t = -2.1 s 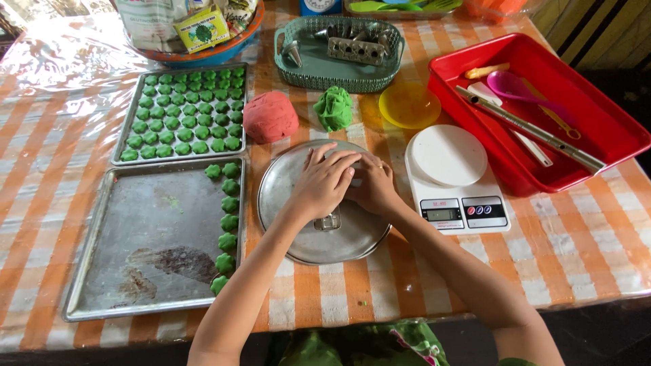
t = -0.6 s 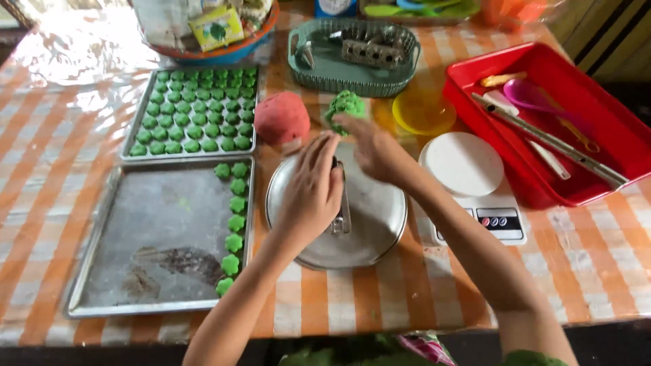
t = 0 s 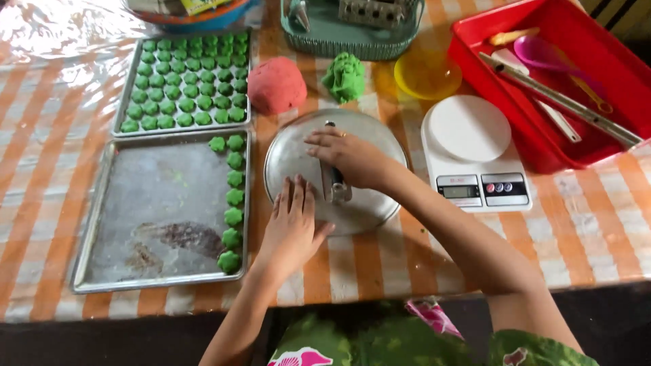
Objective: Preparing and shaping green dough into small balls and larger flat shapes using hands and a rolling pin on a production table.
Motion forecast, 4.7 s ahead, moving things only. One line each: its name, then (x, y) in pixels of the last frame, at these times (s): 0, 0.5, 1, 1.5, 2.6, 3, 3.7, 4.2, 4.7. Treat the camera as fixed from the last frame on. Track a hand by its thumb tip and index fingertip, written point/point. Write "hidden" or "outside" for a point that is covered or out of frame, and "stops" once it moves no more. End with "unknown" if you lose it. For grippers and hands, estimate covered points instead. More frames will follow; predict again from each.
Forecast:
perforated metal cookie mold: (334, 168) (337, 145) (362, 2) (362, 32) stops
green dough flower: hidden hidden (333, 145) (333, 145) (336, 137) (291, 146) (216, 159) (218, 157) (222, 155)
left hand: (334, 226)/(309, 186) (336, 230)/(312, 188) (334, 235)/(311, 188) (328, 225)/(318, 182) (339, 146)/(345, 138) (215, 136)/(218, 126) (211, 158)/(212, 153) (211, 159)/(212, 152) (334, 163)/(342, 155)
right hand: (335, 159)/(313, 153) (330, 113)/(319, 114) (382, 8)/outside (353, 117)/(360, 121) (369, 191)/(370, 193) stops

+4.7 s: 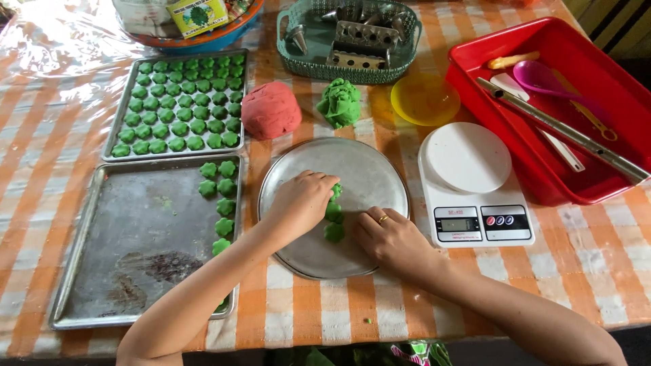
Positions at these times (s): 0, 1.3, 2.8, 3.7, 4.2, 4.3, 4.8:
green dough flower: (334, 192) (356, 203) (206, 208) stops
green dough flower: (334, 212) (334, 212) (336, 214) (315, 206) (205, 232) (205, 229) (206, 226)
left hand: (327, 195)/(336, 186) (352, 202)/(365, 174) (327, 216)/(343, 203) (317, 212)/(328, 200) (196, 229)/(202, 221) (198, 225)/(203, 219) (201, 224)/(203, 218)
right hand: (362, 229)/(363, 232) (366, 208)/(365, 199) (361, 226)/(350, 216) (363, 225)/(354, 221) (361, 223)/(350, 219) stops

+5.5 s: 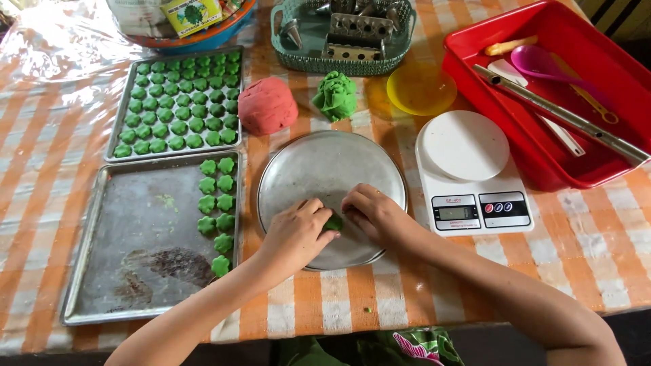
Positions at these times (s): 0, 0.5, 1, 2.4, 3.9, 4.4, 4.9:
green dough flower: (333, 223) (335, 234) (204, 244) (200, 250) stops
large green dough ball: (335, 97) (335, 97) (335, 97) (328, 96) (321, 209) (329, 190) (334, 183)
left hand: (333, 234)/(328, 220) (336, 242)/(338, 225) (197, 244)/(201, 235) (288, 282)/(298, 273) (349, 239)/(309, 146) (333, 187)/(314, 151) (352, 202)/(320, 152)
right hand: (349, 215)/(343, 209) (349, 215)/(343, 212) (353, 215)/(344, 211) (348, 83)/(325, 84) (328, 212)/(294, 179) (326, 210)/(326, 161) (345, 199)/(343, 162)

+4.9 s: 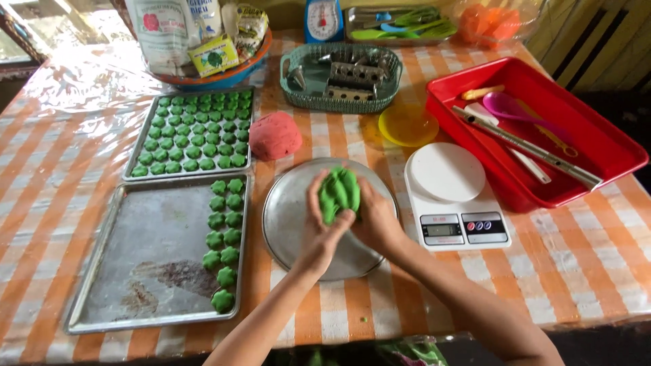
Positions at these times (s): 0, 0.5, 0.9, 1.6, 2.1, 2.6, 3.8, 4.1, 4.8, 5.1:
large green dough ball: (339, 195) (337, 203) (343, 236) (352, 228) (351, 244) (336, 238) (339, 216) (344, 232) (346, 261) (372, 227)
left hand: (355, 209)/(327, 169) (335, 196)/(324, 179) (323, 203)/(345, 184) (337, 206)/(334, 176) (332, 218)/(350, 230) (309, 193)/(317, 215) (345, 221)/(336, 199) (317, 204)/(336, 209) (306, 199)/(321, 200) (393, 258)/(370, 197)
right hand: (347, 214)/(345, 181) (355, 180)/(333, 184) (350, 198)/(351, 226) (349, 187)/(356, 211) (358, 199)/(348, 214) (355, 241)/(319, 191) (360, 187)/(334, 184) (355, 186)/(357, 214) (336, 226)/(334, 239) (374, 185)/(379, 213)

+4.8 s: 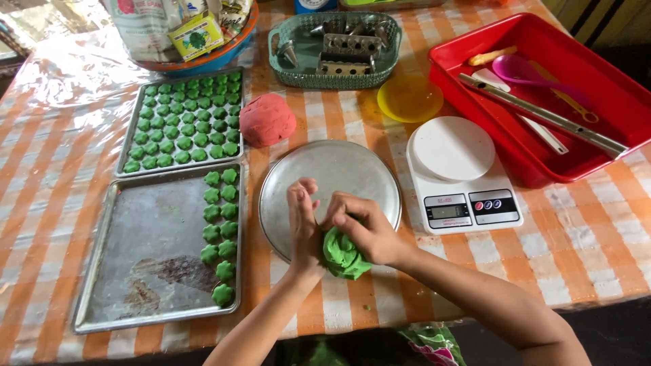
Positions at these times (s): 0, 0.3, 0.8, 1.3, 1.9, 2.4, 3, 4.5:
large green dough ball: (345, 252) (371, 216) (324, 187) (339, 224) (340, 244) (348, 217) (334, 200) (338, 117)
left hand: (297, 190)/(316, 189) (391, 252)/(367, 184) (303, 185)/(306, 173) (316, 201)/(325, 218) (294, 188)/(308, 157) (379, 231)/(352, 190) (323, 187)/(328, 169) (332, 209)/(310, 168)
right hand: (330, 217)/(330, 230) (370, 171)/(377, 200) (329, 237)/(337, 165) (346, 192)/(350, 218) (324, 227)/(312, 223) (345, 182)/(350, 208) (344, 196)/(327, 156) (315, 109)/(325, 89)

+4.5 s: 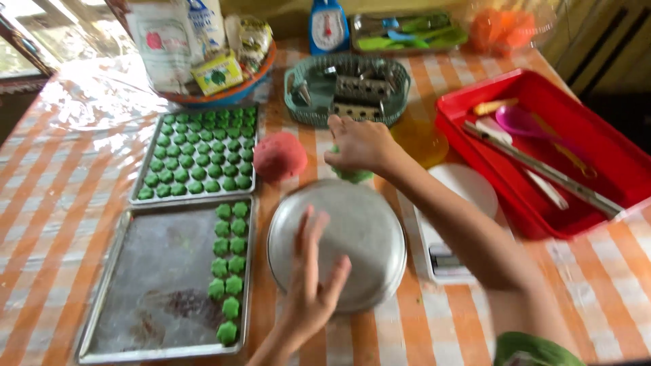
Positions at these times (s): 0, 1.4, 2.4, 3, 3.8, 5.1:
large green dough ball: (351, 166) (335, 144) (344, 147) stops
white spatula: (522, 163) (522, 163) (357, 161) (348, 154) (351, 155) (390, 109)
left hand: (343, 260)/(324, 218) (314, 288)/(317, 251) (340, 171)/(327, 147) (333, 156)/(327, 152) (331, 151)/(329, 157) (348, 181)/(351, 153)
right hand: (328, 154)/(338, 135) (544, 169)/(533, 172) (379, 181)/(375, 170) (361, 166)/(362, 155) (360, 165)/(362, 164) (398, 124)/(387, 119)

